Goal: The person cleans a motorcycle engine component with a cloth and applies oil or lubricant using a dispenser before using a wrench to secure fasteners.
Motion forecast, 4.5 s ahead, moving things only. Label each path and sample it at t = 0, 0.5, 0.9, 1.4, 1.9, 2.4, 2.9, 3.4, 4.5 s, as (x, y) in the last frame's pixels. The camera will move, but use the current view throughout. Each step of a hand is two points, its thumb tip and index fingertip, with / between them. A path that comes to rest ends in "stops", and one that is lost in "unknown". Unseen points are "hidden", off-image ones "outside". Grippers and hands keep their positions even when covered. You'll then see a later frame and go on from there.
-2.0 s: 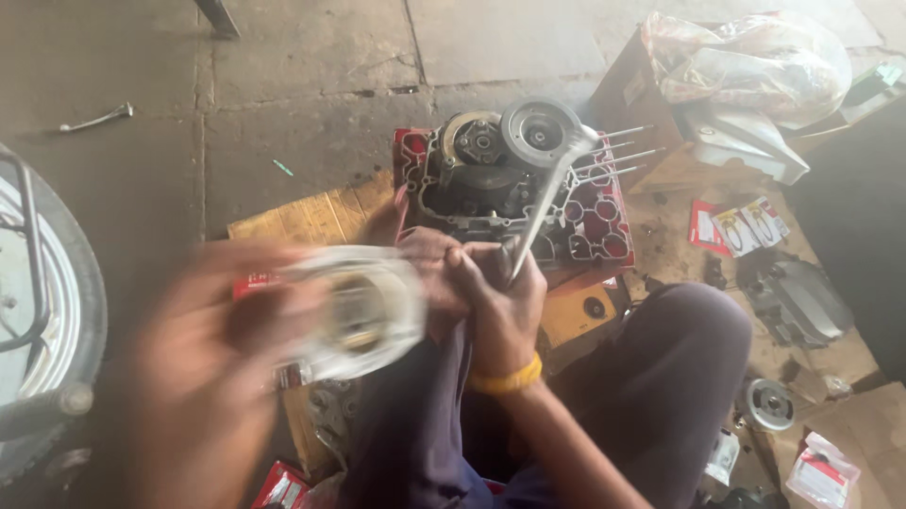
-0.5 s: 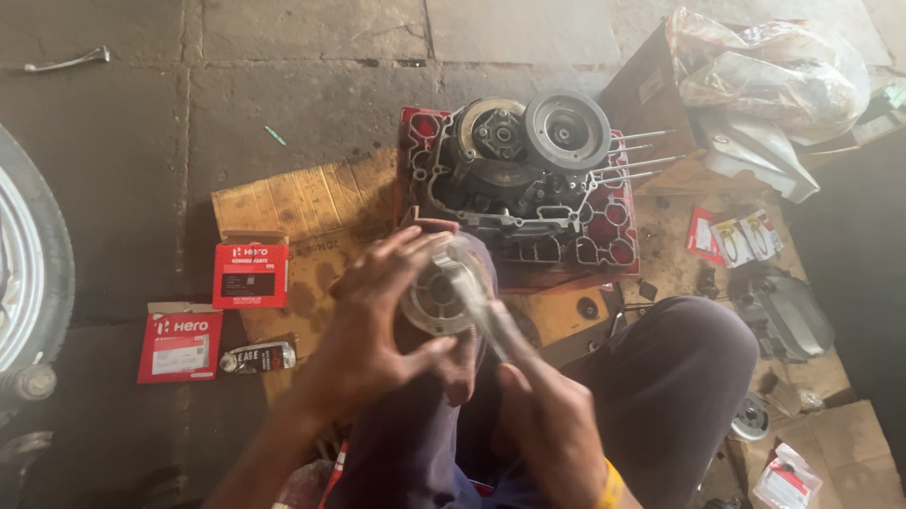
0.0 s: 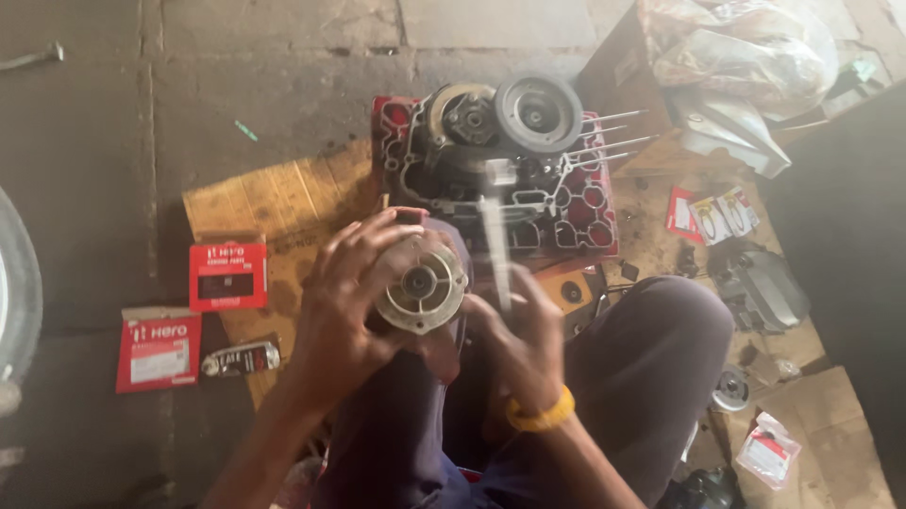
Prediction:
round metal engine cover: (419, 284) (405, 316) (149, 331) outside (323, 298) (371, 359) (359, 452) (223, 334) (412, 297)
silver ring wrench: (497, 254) (454, 238) (440, 171) (423, 223) (511, 299) (457, 256) (515, 144) (410, 440) (541, 361)
pinkish-brown cloth: (432, 339) (432, 339) (358, 325) (278, 325) (422, 343) (409, 341) (412, 304) (404, 322) (397, 386)
left hand: (445, 328)/(432, 232) (429, 333)/(404, 266) (187, 320)/(82, 275) (14, 451)/outside (364, 319)/(354, 227) (392, 390)/(420, 322) (354, 492)/(380, 397) (267, 375)/(253, 269) (419, 332)/(449, 245)
right hand: (472, 306)/(476, 275) (454, 284)/(472, 281) (423, 245)/(434, 223) (478, 299)/(485, 240) (503, 346)/(508, 334) (448, 302)/(452, 291) (490, 197)/(509, 186) (394, 456)/(404, 410) (517, 407)/(514, 387)

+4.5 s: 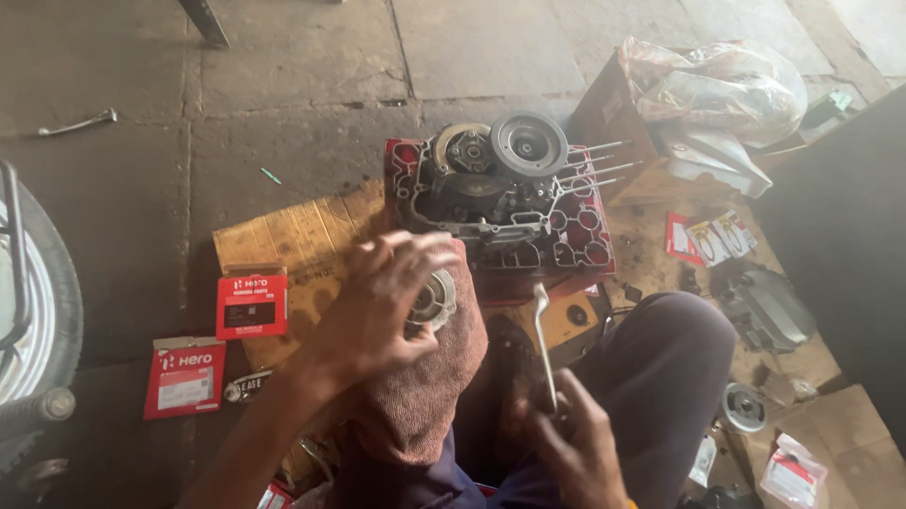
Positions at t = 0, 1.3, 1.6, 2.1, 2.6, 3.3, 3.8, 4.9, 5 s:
silver ring wrench: (546, 361) (481, 312) (489, 340) (507, 348) (483, 336) (456, 325) (450, 317) (546, 355) (532, 381)
left hand: (431, 331)/(456, 251) (451, 340)/(426, 250) (454, 340)/(426, 252) (454, 342)/(420, 249) (451, 341)/(417, 248) (448, 327)/(414, 243) (447, 346)/(413, 249) (416, 315)/(398, 246) (396, 300)/(393, 243)
right hand: (525, 404)/(522, 386) (505, 358)/(492, 310) (499, 374)/(492, 323) (516, 370)/(512, 332) (499, 368)/(493, 324) (486, 377)/(473, 327) (483, 383)/(468, 329) (540, 397)/(551, 351) (529, 405)/(527, 369)

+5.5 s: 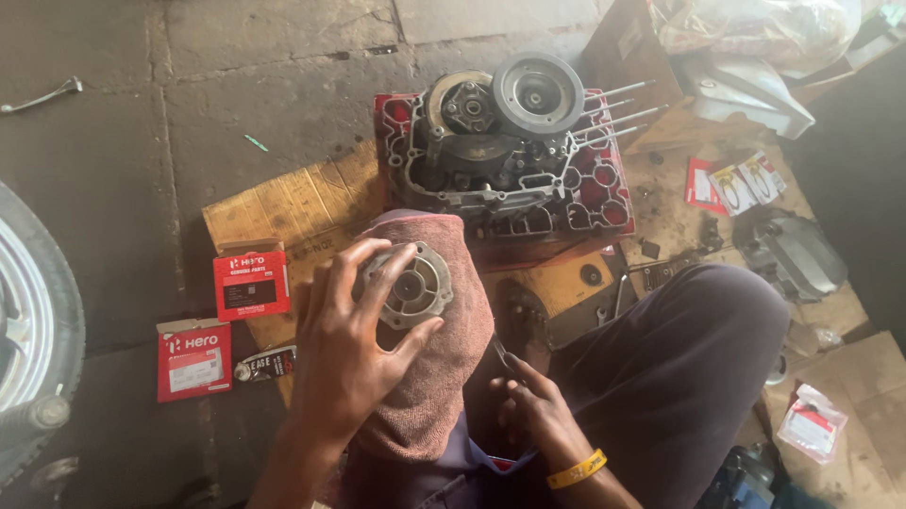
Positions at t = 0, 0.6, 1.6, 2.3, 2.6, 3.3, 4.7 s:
round metal engine cover: (409, 286) (392, 285) (536, 348) (452, 335) (549, 382) (550, 415) (621, 471)
silver ring wrench: (507, 362) (490, 362) hidden (486, 388) stops
green-handled screwdriver: hidden hidden hidden outside outside (598, 454) hidden
left hand: (439, 325)/(408, 248) (322, 295)/(404, 239) (465, 324)/(568, 284) (424, 286)/(471, 282) (509, 333)/(563, 337) (503, 370)/(559, 366) outside/(624, 430)
right hand: (514, 386)/(509, 356) (509, 396)/(494, 373) (496, 371)/(493, 379) outside/(739, 507) outside (595, 480)/(589, 429) outside/(598, 494)

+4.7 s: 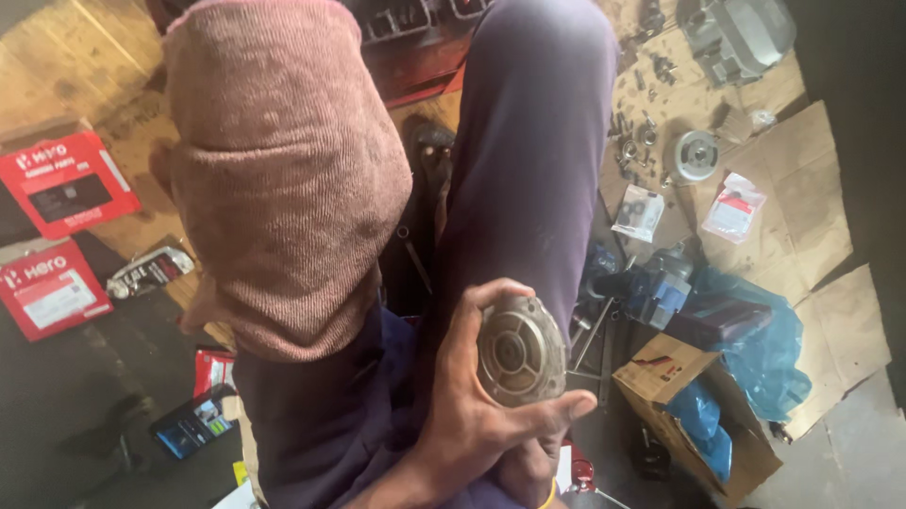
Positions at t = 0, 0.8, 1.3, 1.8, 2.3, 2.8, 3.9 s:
round metal engine cover: (518, 352) (524, 353) (523, 354) (476, 327) (504, 302) (426, 209) outside
small black rubber seal: hidden hidden (483, 369) (489, 330) (496, 278) (506, 202) (546, 83)
left hand: (585, 408)/(525, 303) (590, 405)/(549, 298) (585, 416)/(547, 297) (561, 377)/(498, 258) (507, 325)/(487, 179) (500, 261)/(417, 86) (543, 149)/outside
right hand: (522, 400)/(516, 355) (521, 415)/(527, 355) (506, 389)/(508, 345) (524, 427)/(529, 392) (514, 335)/(511, 282) (496, 232)/(508, 166) (545, 121)/(559, 48)

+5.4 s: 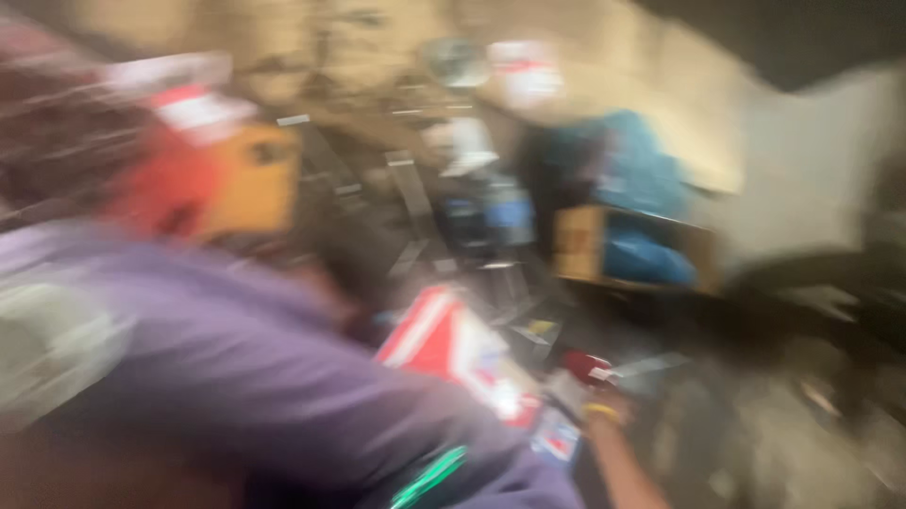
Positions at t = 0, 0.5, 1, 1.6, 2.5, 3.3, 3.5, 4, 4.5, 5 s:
small black rubber seal: hidden outside outside outside (12, 429) (13, 425) (11, 417) outside (7, 426) (5, 420)
red oil can with long spout: (589, 372) (570, 366) (539, 357) (454, 385) (446, 399) (446, 397) (450, 386) (443, 400) (433, 418) (430, 421)
left hand: (86, 330)/(75, 302) outside outside (7, 444)/(4, 418) (9, 437)/(12, 405) (5, 437)/(9, 401) (5, 431)/(8, 395) outside (3, 441)/(12, 389) outside
right hand: (547, 339)/(545, 330) (527, 321)/(519, 304) (581, 352)/(542, 318) (555, 410)/(505, 358) (534, 429)/(493, 374) (535, 431)/(495, 369) (541, 408)/(503, 345) (532, 434)/(490, 359) (528, 461)/(476, 393) (523, 469)/(473, 400)

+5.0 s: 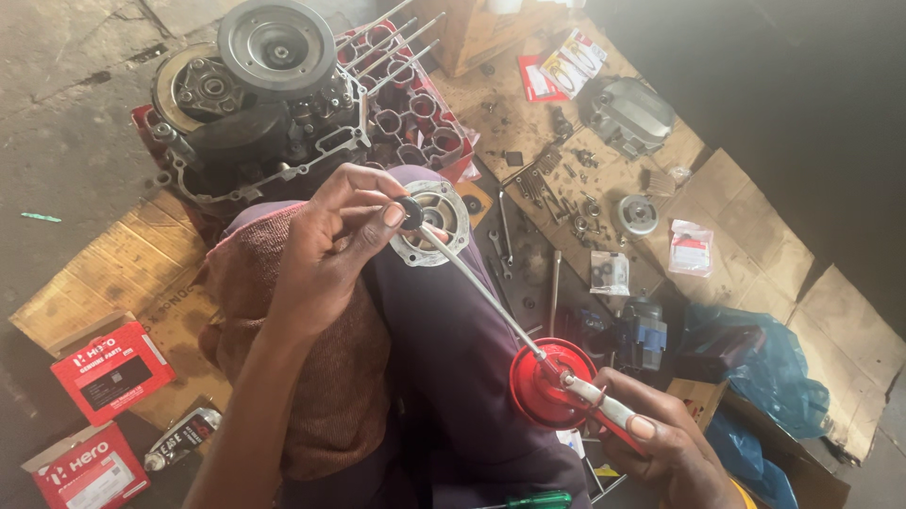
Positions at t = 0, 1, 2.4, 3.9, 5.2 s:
round metal engine cover: (429, 223) (429, 223) (429, 223) (437, 220) (450, 239)
small black rubber seal: (408, 213) (409, 202) (466, 262) hidden (452, 247)
red oil can with long spout: (553, 383) (642, 343) hidden hidden hidden
left hand: (399, 212)/(399, 199) (404, 204)/(403, 174) (461, 273)/(454, 248) (433, 233)/(436, 206) (444, 259)/(426, 220)
right hand: (639, 428)/(581, 391) (669, 372)/(652, 358) (476, 286)/(475, 251) (456, 227)/(457, 196) (460, 261)/(467, 224)

